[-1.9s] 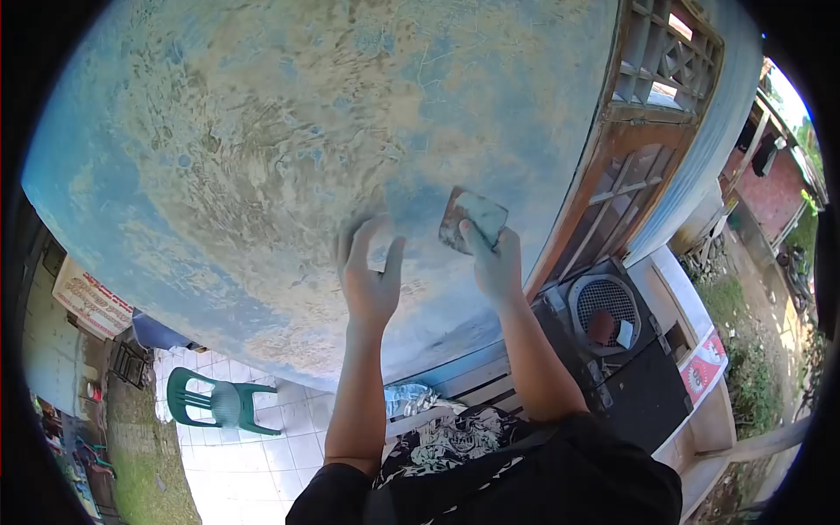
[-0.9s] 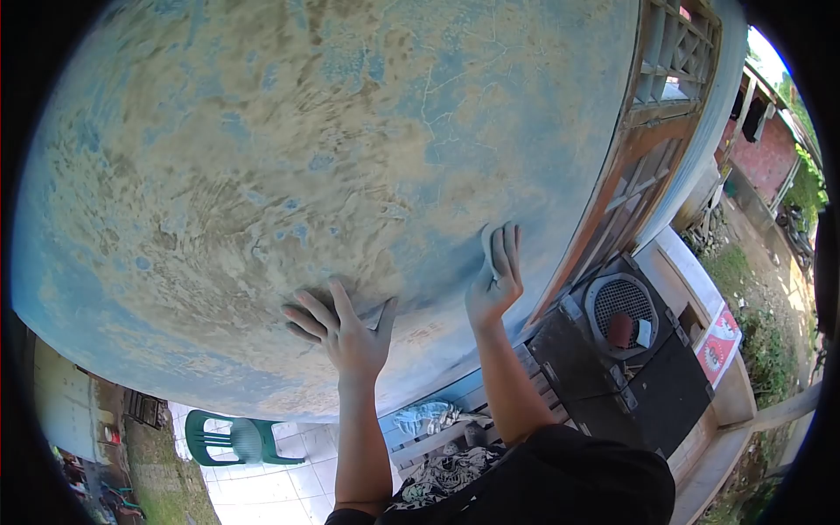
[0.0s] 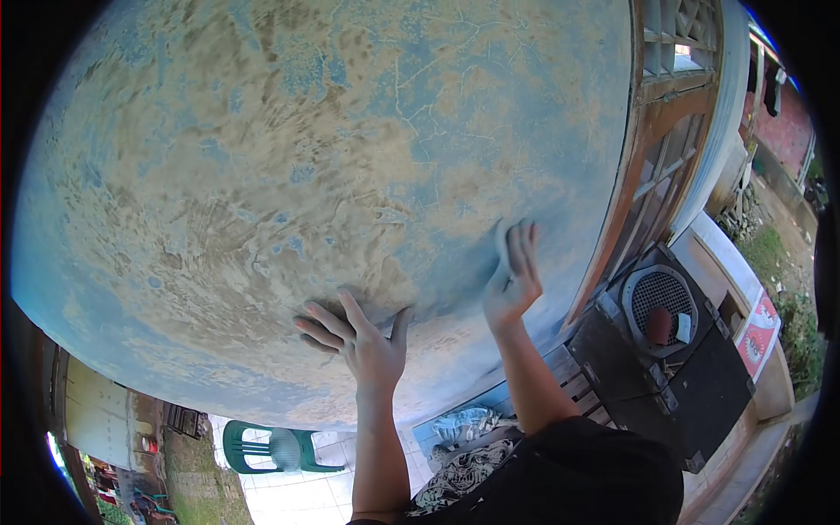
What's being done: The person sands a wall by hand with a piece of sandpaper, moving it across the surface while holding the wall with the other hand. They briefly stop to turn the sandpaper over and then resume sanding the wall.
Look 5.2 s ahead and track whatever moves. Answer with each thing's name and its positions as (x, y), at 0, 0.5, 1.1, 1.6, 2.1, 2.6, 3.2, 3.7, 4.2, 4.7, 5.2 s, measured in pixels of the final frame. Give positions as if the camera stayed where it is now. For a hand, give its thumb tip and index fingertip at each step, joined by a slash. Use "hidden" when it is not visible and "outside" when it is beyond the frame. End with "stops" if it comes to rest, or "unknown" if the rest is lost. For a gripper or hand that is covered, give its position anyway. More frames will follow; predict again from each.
dusty folded sandpaper: (507, 244) (495, 234) (422, 285) (427, 274) (485, 241) (437, 266) (488, 236) (469, 246) (419, 271) (451, 260) (496, 238)
left hand: (405, 311)/(334, 291) (400, 316)/(338, 291) (399, 319)/(341, 291) (399, 319)/(343, 291) (401, 318)/(344, 291) (401, 320)/(341, 292) (325, 263)/(345, 220) (330, 268)/(351, 231) (354, 277)/(331, 240) (349, 286)/(320, 256) (346, 287)/(319, 259)
right hand: (487, 256)/(489, 232) (492, 250)/(497, 222) (451, 289)/(431, 266) (432, 290)/(423, 264) (480, 246)/(485, 222) (441, 270)/(439, 246) (477, 246)/(481, 222) (462, 261)/(462, 235) (422, 278)/(415, 261) (449, 265)/(439, 254) (486, 245)/(490, 229)

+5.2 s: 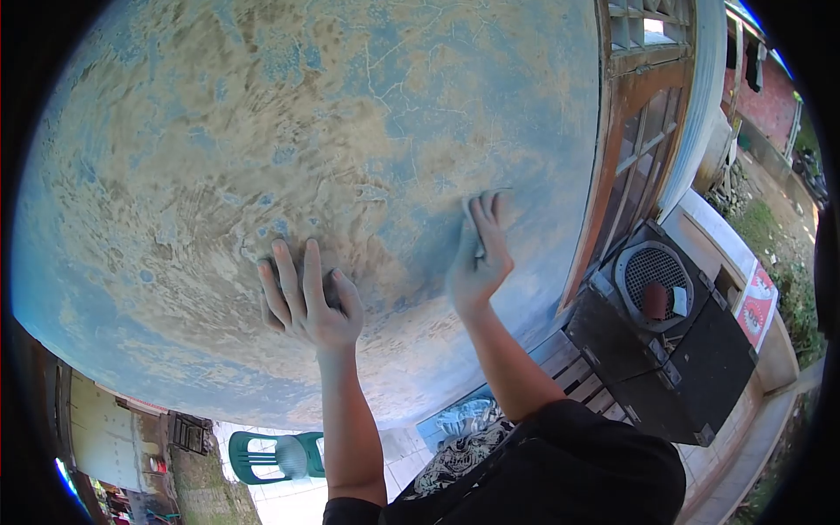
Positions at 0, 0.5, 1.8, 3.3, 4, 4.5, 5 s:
dusty folded sandpaper: (478, 213) (403, 255) (452, 224) (411, 254) (399, 273) (443, 238) (483, 208)
left hand: (333, 270)/(305, 243) (333, 271)/(305, 243) (332, 274)/(304, 249) (332, 278)/(307, 255) (335, 284)/(308, 264) (339, 288)/(311, 268) (339, 290)/(310, 269)
right hand: (469, 221)/(471, 204) (420, 263)/(409, 243) (436, 244)/(427, 227) (417, 267)/(402, 251) (406, 271)/(396, 256) (439, 245)/(431, 226) (459, 230)/(451, 208)

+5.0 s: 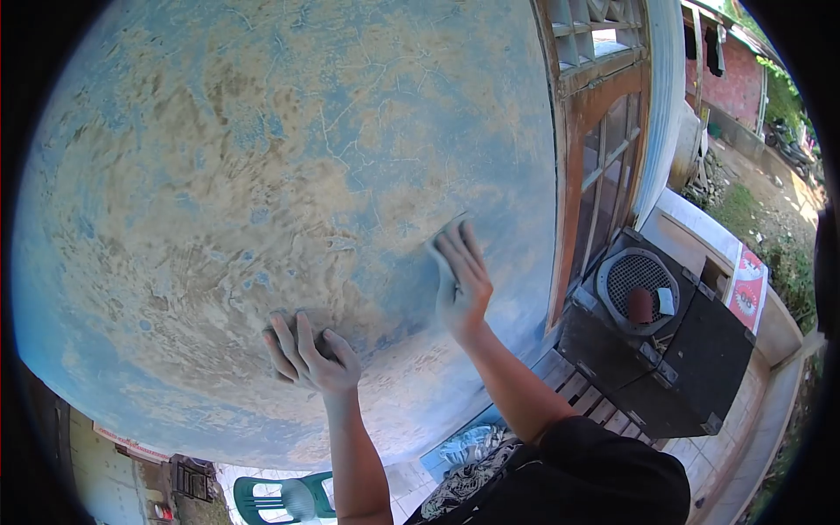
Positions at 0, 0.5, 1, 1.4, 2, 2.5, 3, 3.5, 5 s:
dusty folded sandpaper: (448, 244) (425, 264) (398, 290) (405, 287) (449, 242) (442, 244) (416, 273) (377, 297) (421, 298)
left hand: (322, 332)/(293, 315) (332, 331)/(299, 310) (324, 333)/(299, 306) (323, 333)/(297, 310) (324, 333)/(297, 310) (326, 335)/(299, 312) (329, 335)/(302, 314) (331, 341)/(307, 317) (300, 315)/(317, 276)
right hand: (428, 267)/(417, 248) (421, 276)/(414, 252) (411, 290)/(404, 270) (410, 289)/(406, 269) (440, 260)/(441, 238) (433, 262)/(434, 239) (429, 278)/(431, 252) (383, 317)/(370, 295) (422, 304)/(433, 281)

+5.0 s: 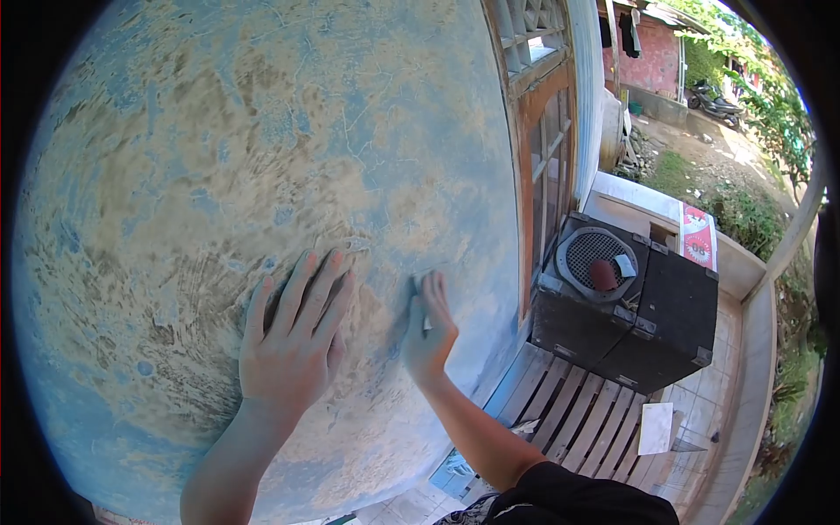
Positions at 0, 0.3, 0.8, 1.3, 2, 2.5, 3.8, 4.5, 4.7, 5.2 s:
dusty folded sandpaper: (424, 297) (447, 292) (435, 292) (402, 297) (450, 266) (423, 281) (409, 313) (431, 284) (437, 284) (441, 297)
left hand: (326, 324)/(342, 278) (337, 308)/(353, 266) (329, 317)/(347, 271) (332, 326)/(351, 279) (333, 336)/(350, 293) (335, 335)/(352, 296) (350, 332)/(365, 297) (350, 346)/(363, 313) (350, 347)/(363, 317) (353, 348)/(365, 321)
right hand: (426, 302)/(433, 278) (432, 302)/(436, 281) (432, 302)/(438, 277) (416, 309)/(414, 286) (445, 282)/(447, 259) (418, 297)/(423, 271) (406, 319)/(400, 300) (419, 293)/(418, 275) (420, 302)/(414, 287) (427, 299)/(429, 279)

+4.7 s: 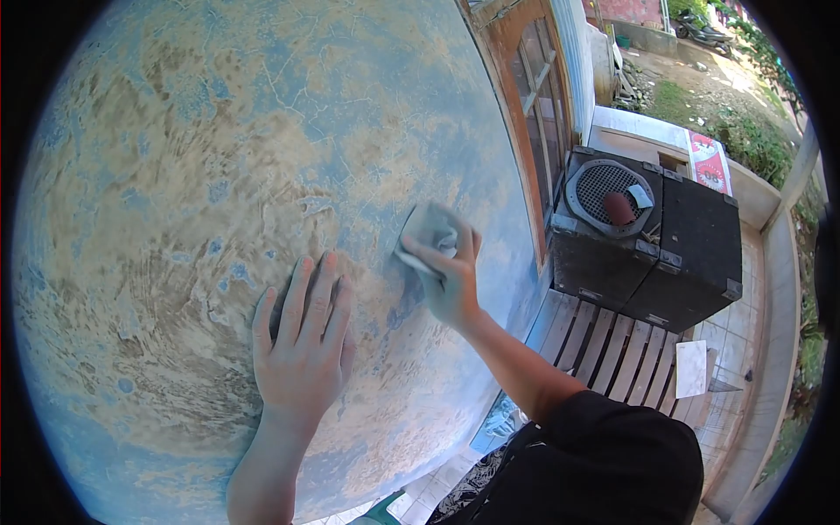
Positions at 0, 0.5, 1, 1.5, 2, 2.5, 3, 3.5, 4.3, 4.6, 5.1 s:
dusty folded sandpaper: (427, 236) (434, 250) (442, 215) (405, 259) (417, 243) (417, 236) (407, 249) (404, 253) (420, 238) (397, 268) (416, 249)
left hand: (333, 324)/(340, 288) (336, 324)/(343, 292) (338, 324)/(343, 295) (340, 323)/(344, 295) (337, 330)/(343, 303) (337, 329)/(342, 302) (341, 330)/(345, 302) (341, 326)/(346, 299) (344, 334)/(348, 304) stops
right hand: (413, 260)/(400, 244) (419, 255)/(416, 232) (419, 225)/(418, 207) (398, 257)/(394, 236) (403, 240)/(402, 223) (409, 239)/(408, 217) (402, 246)/(403, 234) (391, 253)/(392, 240) (408, 240)/(402, 234) (396, 262)/(395, 255) (404, 256)/(404, 253)

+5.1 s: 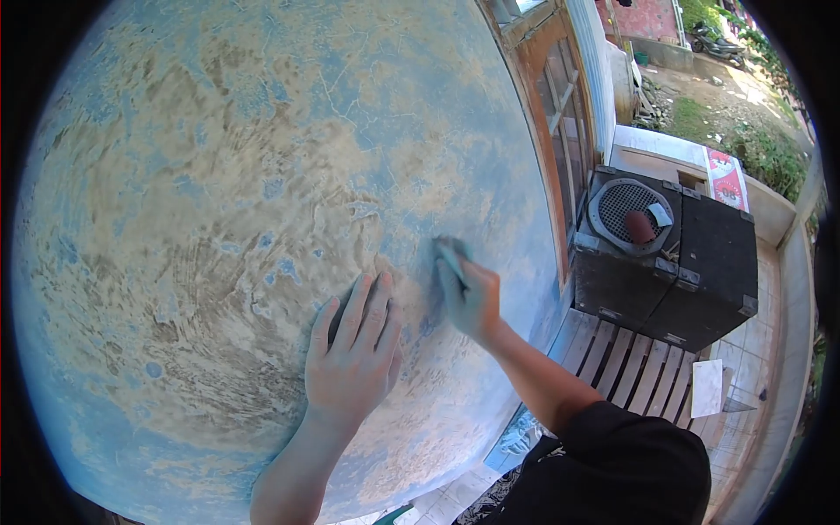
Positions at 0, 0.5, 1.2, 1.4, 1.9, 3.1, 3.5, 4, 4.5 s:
dusty folded sandpaper: (451, 259) (474, 238) (442, 292) (429, 280) (409, 260) (426, 254) (424, 251) (413, 174) (406, 206)
left hand: (386, 336)/(388, 312) (390, 340)/(392, 315) (365, 333)/(366, 303) (364, 332)/(365, 302) (347, 324)/(341, 290) (334, 335)/(314, 312) (366, 325)/(311, 314) (409, 310)/(336, 320) (419, 332)/(338, 327)
right hand: (441, 265)/(439, 262) (456, 244)/(452, 237) (437, 297)/(426, 278) (423, 287)/(411, 264) (401, 273)/(388, 252) (420, 268)/(399, 265) (427, 250)/(401, 259) (415, 202)/(393, 190) (401, 225)/(391, 201)

